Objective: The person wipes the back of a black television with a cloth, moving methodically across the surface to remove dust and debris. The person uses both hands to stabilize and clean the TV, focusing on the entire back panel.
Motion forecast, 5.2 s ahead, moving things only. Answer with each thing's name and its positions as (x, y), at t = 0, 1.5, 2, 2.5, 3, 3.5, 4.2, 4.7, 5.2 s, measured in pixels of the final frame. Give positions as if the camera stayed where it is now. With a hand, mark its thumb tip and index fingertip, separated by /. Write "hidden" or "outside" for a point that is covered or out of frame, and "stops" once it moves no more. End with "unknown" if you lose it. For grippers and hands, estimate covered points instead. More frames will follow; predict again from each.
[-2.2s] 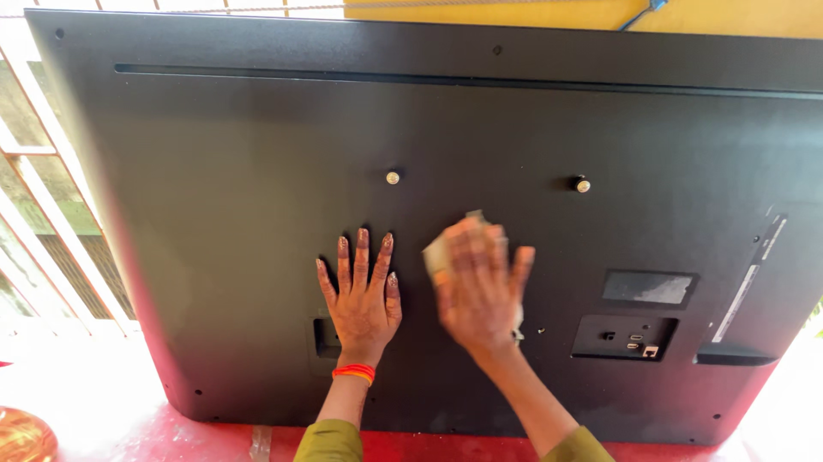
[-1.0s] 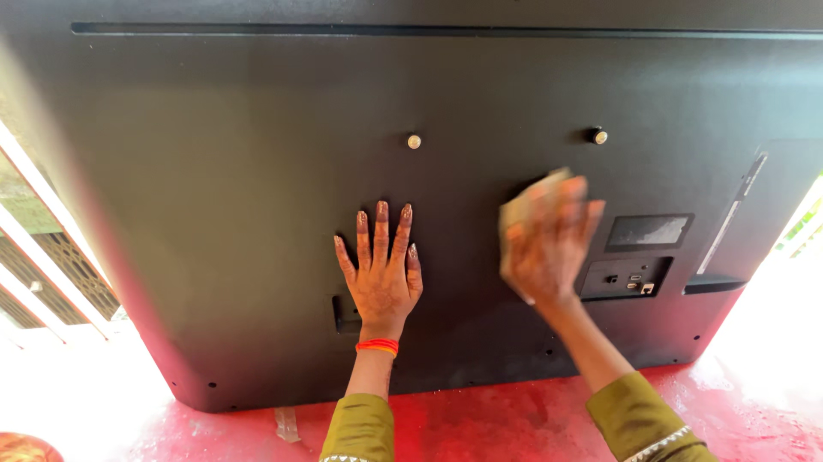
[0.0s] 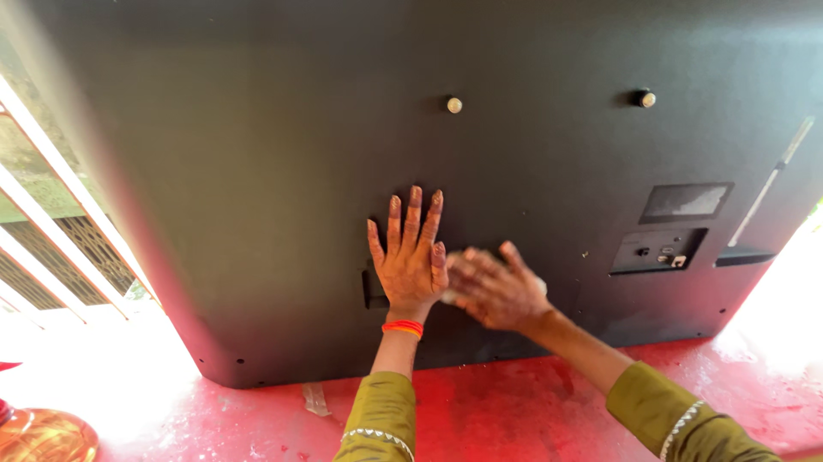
beige cleaning cloth: (491, 285) (500, 273) (609, 218) (522, 261) (610, 243) (523, 259) (578, 241) (636, 227) (594, 241)
left hand: (437, 237)/(436, 196) (445, 236)/(433, 198) (446, 234)/(443, 199) (442, 238)/(437, 203) (437, 238)/(429, 204) (435, 239)/(425, 206) (454, 248)/(425, 209) (488, 264)/(481, 229) (482, 263)/(474, 231)
right hand: (459, 301)/(444, 272) (478, 296)/(463, 263) (596, 210)/(635, 169) (504, 271)/(523, 233) (603, 230)/(645, 204) (495, 273)/(496, 238) (533, 251)/(547, 208) (613, 215)/(661, 182) (545, 236)/(575, 200)

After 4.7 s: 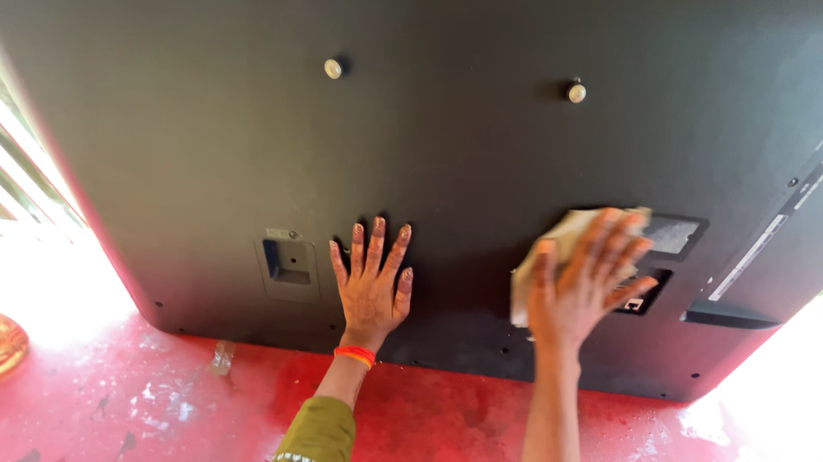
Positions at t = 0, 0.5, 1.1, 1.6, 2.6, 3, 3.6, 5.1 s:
beige cleaning cloth: (572, 259) (520, 265) (505, 264) (531, 269) (587, 274) (468, 271) (595, 281) (428, 196)
left hand: (408, 266)/(406, 228) (405, 264)/(403, 229) (416, 269)/(404, 230) (416, 268)/(405, 230) (415, 269)/(406, 231) (415, 274)/(404, 234) (414, 270)/(405, 233) (438, 203)/(430, 156)
right hand: (547, 239)/(615, 211) (467, 249)/(508, 214) (453, 256)/(470, 213) (488, 249)/(528, 213) (564, 245)/(618, 217) (420, 276)/(426, 229) (580, 252)/(645, 249) (509, 267)/(531, 235)

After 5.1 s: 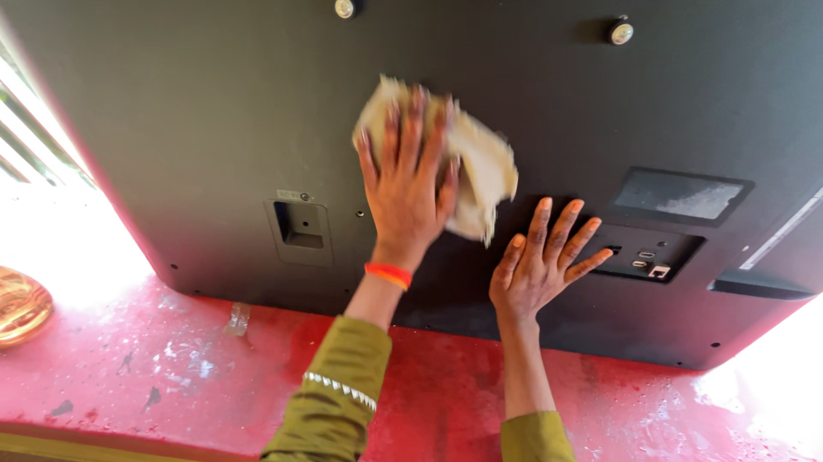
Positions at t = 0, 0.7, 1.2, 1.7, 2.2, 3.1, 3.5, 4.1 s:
beige cleaning cloth: (440, 157) (433, 199) (378, 259) (441, 147) (449, 287) (560, 174) (594, 212) (703, 207)
left hand: (450, 164)/(442, 112) (443, 207)/(437, 163) (392, 254)/(350, 223) (463, 162)/(447, 102) (473, 293)/(476, 259) (588, 210)/(602, 148) (552, 214)/(590, 183) (551, 156)/(588, 100)
right hand: (523, 233)/(547, 199) (524, 233)/(549, 199) (520, 232)/(547, 200) (520, 233)/(546, 200) (523, 235)/(543, 201) (582, 249)/(641, 200) (574, 221)/(607, 162) (698, 179)/(770, 143)

